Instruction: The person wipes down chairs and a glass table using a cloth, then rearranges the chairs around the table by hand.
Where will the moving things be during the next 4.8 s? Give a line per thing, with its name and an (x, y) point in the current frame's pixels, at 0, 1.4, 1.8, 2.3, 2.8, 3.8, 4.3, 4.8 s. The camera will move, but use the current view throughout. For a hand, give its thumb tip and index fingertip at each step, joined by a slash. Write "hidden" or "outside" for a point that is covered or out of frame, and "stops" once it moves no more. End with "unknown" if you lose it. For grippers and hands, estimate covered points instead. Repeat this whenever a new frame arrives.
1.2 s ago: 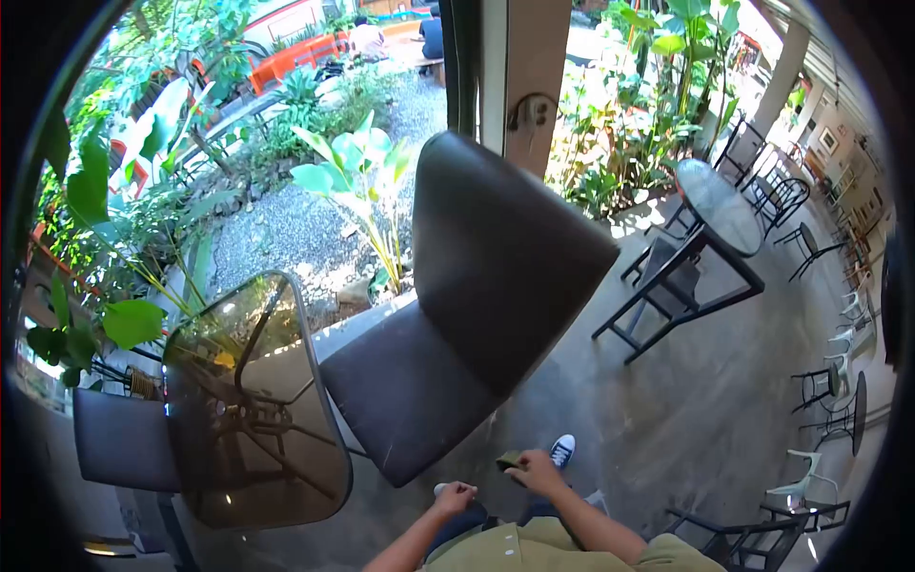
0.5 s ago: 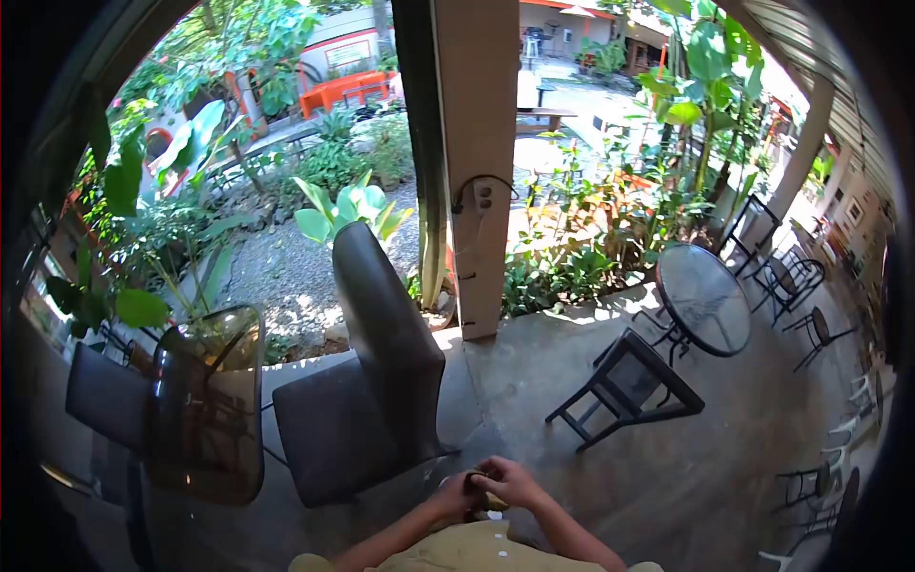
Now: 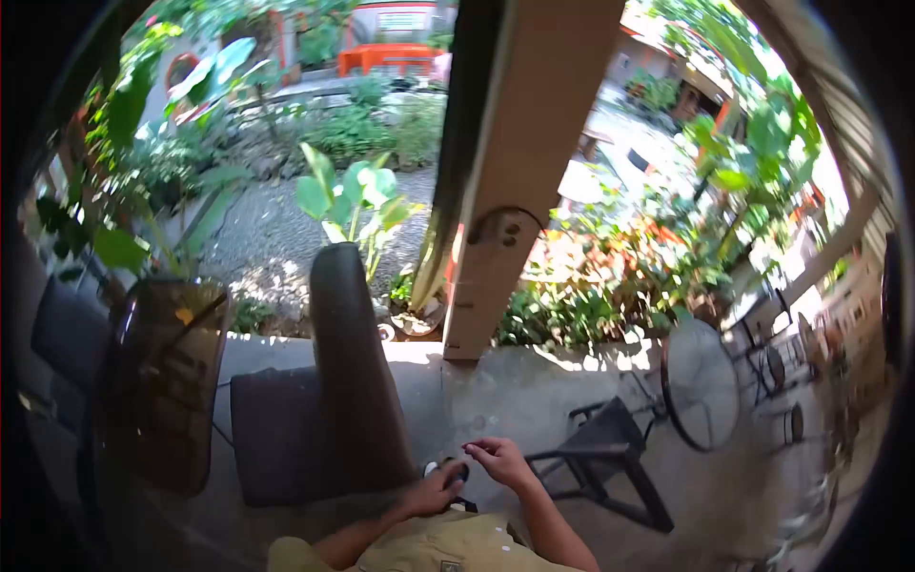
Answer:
brown leather high-back chair: (340, 405) (333, 400) (330, 395) (309, 396) (296, 395) (281, 390) stops
grey and yellow cloth: (456, 475) (327, 482) (340, 512) (294, 512) (276, 507) hidden hidden (249, 499)
left hand: (457, 484)/(454, 462) (368, 537)/(328, 536) (370, 533)/(334, 547) (318, 532)/(288, 547) (293, 525)/(268, 541) unknown
right hand: (474, 444)/(468, 446) (357, 251)/(343, 273) (368, 247)/(347, 264) (341, 255)/(335, 258) (322, 257)/(318, 260) (301, 256)/(296, 258) stops

